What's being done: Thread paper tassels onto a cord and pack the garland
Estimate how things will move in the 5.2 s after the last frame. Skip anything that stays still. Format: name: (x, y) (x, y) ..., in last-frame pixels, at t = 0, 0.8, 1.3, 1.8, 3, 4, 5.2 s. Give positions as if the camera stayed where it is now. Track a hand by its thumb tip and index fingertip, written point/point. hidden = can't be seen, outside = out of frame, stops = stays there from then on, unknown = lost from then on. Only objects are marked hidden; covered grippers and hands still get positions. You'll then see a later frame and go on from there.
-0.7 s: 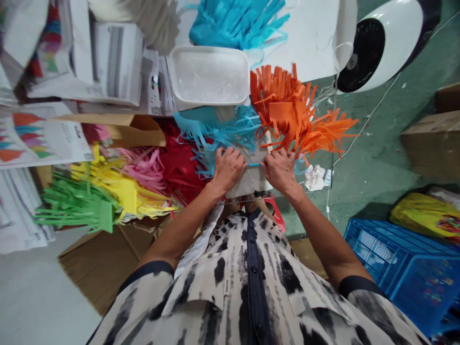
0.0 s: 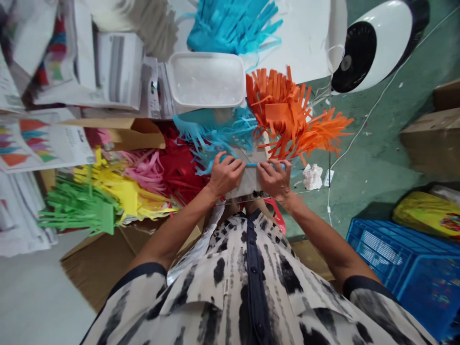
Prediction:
light blue paper tassel: (252, 165) (250, 164) (243, 167) (224, 163) (217, 172) (210, 153) (224, 161)
left hand: (243, 168)/(247, 166) (254, 169)/(249, 175) (249, 170)/(240, 174) (213, 145)/(207, 150) (202, 153)/(204, 155) (194, 142)/(198, 145) (216, 147)/(210, 150)
right hand: (261, 170)/(255, 166) (258, 167)/(246, 163) (242, 155)/(241, 160) (235, 165)/(231, 166) (221, 91)/(222, 92) (190, 131)/(198, 135) (216, 147)/(219, 146)

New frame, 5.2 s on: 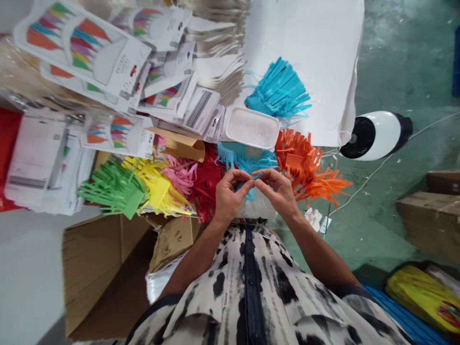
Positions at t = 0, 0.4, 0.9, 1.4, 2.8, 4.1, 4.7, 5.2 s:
light blue paper tassel: (249, 187) (264, 191) (313, 178) (311, 175) stops
light blue paper tassel: hidden hidden hidden hidden (243, 187) (262, 185) (263, 196) (257, 218)
bunch of light blue fringed paper sheets: (247, 159) (247, 159) (247, 159) (249, 164) (221, 132) (223, 141) stops
left hand: (257, 181)/(249, 180) (269, 192)/(266, 202) (270, 181)/(270, 183) (231, 153)/(232, 152) (254, 206)/(261, 206) (258, 184)/(250, 176) (257, 193)/(255, 194) (250, 219)/(267, 220)
right hand: (257, 180)/(256, 179) (272, 186)/(273, 189) (342, 185)/(339, 177) (275, 164)/(272, 160) (214, 144)/(215, 133) (274, 185)/(273, 187) (275, 205)/(274, 198) (268, 218)/(258, 199)

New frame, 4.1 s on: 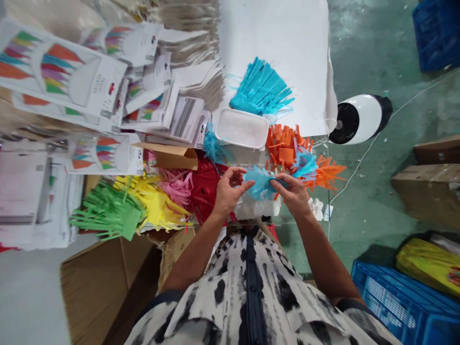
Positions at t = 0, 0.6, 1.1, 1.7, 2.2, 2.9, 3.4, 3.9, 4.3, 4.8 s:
light blue paper tassel: (259, 182) (262, 193) (259, 216) (254, 231) (262, 239) (253, 199) (259, 189) stops
left hand: (255, 182)/(246, 176) (256, 191)/(254, 192) (252, 218)/(269, 216) (248, 234)/(241, 229) (252, 243)/(242, 239) (233, 201)/(237, 180) (257, 209)/(262, 197) (260, 208)/(264, 196) (263, 209)/(264, 195) (264, 207)/(264, 196)
right hand: (270, 181)/(271, 183) (275, 200)/(273, 193) (270, 214)/(257, 196) (262, 234)/(266, 231) (273, 236)/(275, 226) (267, 202)/(273, 201) (270, 209)/(266, 196) (267, 205)/(262, 201) (268, 204)/(263, 203) (269, 203)/(266, 204)

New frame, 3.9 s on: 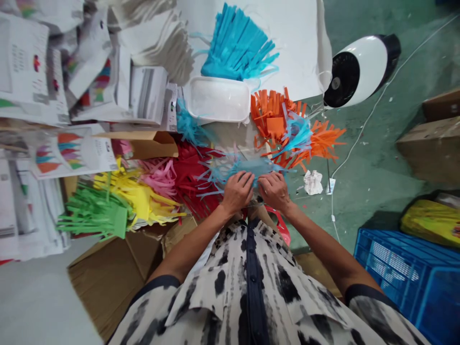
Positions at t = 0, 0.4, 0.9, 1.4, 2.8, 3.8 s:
light blue paper tassel: (252, 170) (252, 169) (253, 169) (254, 176) (257, 174) (257, 177)
right hand: (260, 185)/(255, 182) (261, 184)/(257, 183) (263, 183)/(260, 184) (263, 185)/(260, 185) (271, 168)/(273, 168) (264, 183)/(261, 182)

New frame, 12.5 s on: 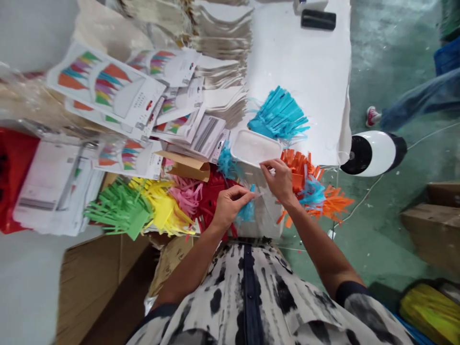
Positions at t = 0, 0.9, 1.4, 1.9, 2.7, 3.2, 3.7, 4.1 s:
light blue paper tassel: (247, 204) (236, 215) (226, 239) (234, 238) (249, 231) (265, 267) (267, 262) (266, 258)
left hand: (256, 195)/(253, 198) (244, 199)/(241, 198) (238, 220)/(237, 216) (242, 220)/(241, 219) (260, 228)/(260, 225) (279, 266)/(281, 256) (280, 267)/(276, 252) (277, 257)/(276, 254)
right hand: (261, 166)/(259, 168) (260, 157)/(260, 159) (259, 167)/(260, 169) (265, 152)/(262, 147) (269, 220)/(266, 221) (285, 257)/(279, 257) (292, 254)/(290, 257) (287, 255)/(285, 257)

